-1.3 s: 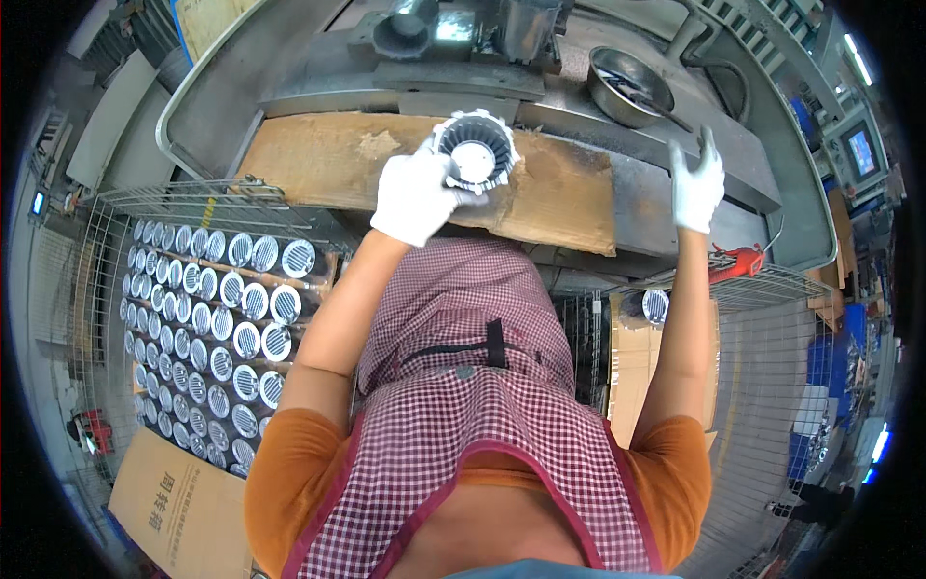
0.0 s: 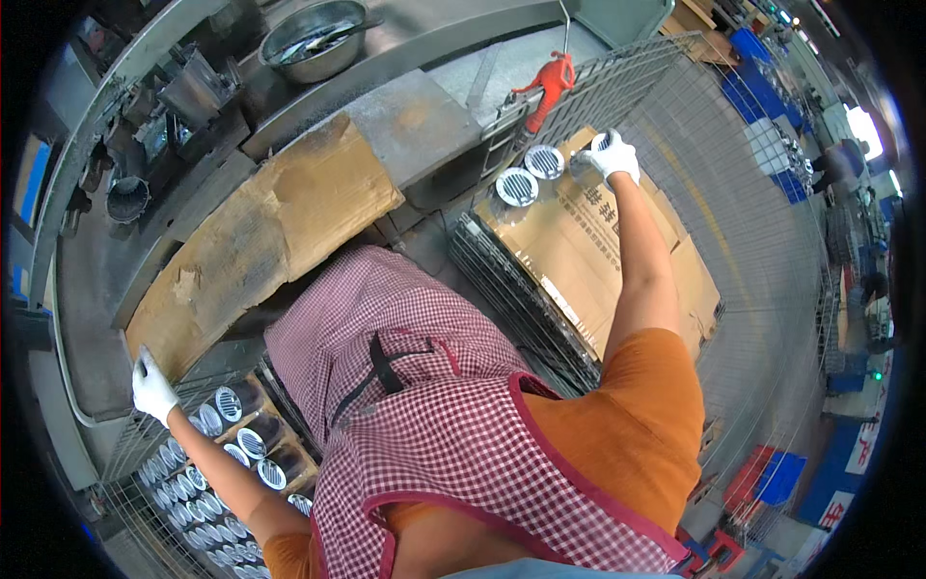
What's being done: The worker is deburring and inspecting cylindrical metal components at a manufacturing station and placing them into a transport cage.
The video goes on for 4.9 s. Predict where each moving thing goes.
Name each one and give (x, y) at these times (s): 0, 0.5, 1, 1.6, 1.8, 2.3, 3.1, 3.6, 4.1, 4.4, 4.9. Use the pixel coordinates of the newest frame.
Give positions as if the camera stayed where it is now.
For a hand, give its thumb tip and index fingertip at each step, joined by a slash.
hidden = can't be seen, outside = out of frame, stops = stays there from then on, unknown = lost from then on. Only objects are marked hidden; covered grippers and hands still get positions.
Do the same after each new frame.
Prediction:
cylindrical metal component with slotted end: (595, 151) (567, 144) stops
cylindrical metal component with slotted end: (234, 402) (234, 402) (234, 402) (232, 397) (235, 400) (242, 399) (179, 277) (168, 320) hidden hidden hidden
left hand: (144, 348)/(141, 360) (141, 350)/(139, 361) (158, 349)/(144, 347) (244, 383)/(221, 395) (247, 389)/(224, 397) (250, 392)/(224, 400) (194, 271)/(168, 259) (150, 285)/(148, 296) (129, 333)/(109, 344) (147, 308)/(134, 308) (196, 292)/(188, 292)
right hand: (579, 157)/(608, 134) (570, 142)/(587, 138) (515, 66)/(519, 43) (487, 50)/(500, 48) (492, 50)/(508, 47) (496, 51)/(510, 50) (492, 41)/(509, 40) (496, 40)/(511, 39) (490, 44)/(506, 43) (484, 44)/(502, 46) (481, 42)/(501, 46)

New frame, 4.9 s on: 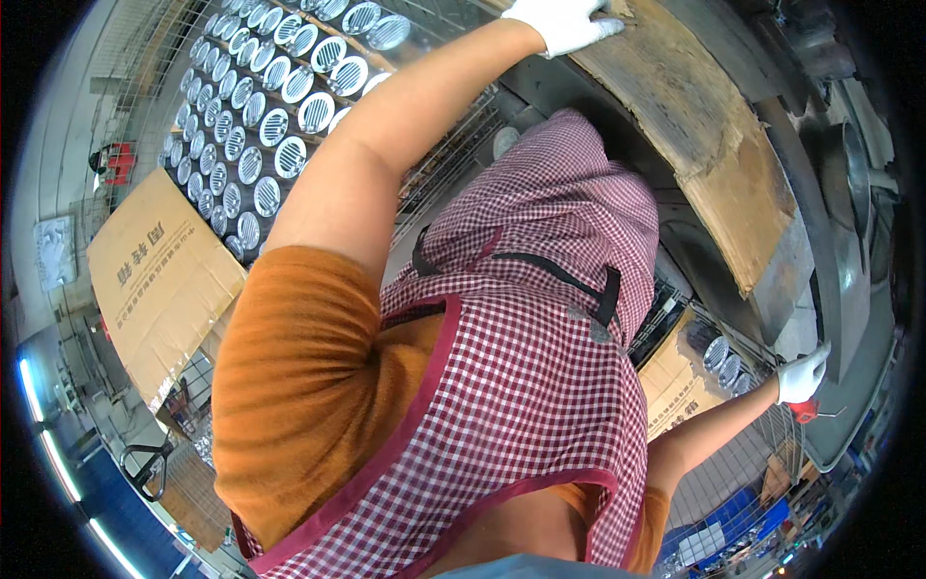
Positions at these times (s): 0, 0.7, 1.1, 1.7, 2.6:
left hand: (619, 23)/(605, 6) (657, 23)/outside (659, 24)/outside (612, 1)/outside (619, 6)/outside
right hand: (829, 338)/(821, 345) (825, 344)/(821, 348) (820, 342)/(823, 344) (819, 329)/(804, 330) (821, 329)/(804, 330)

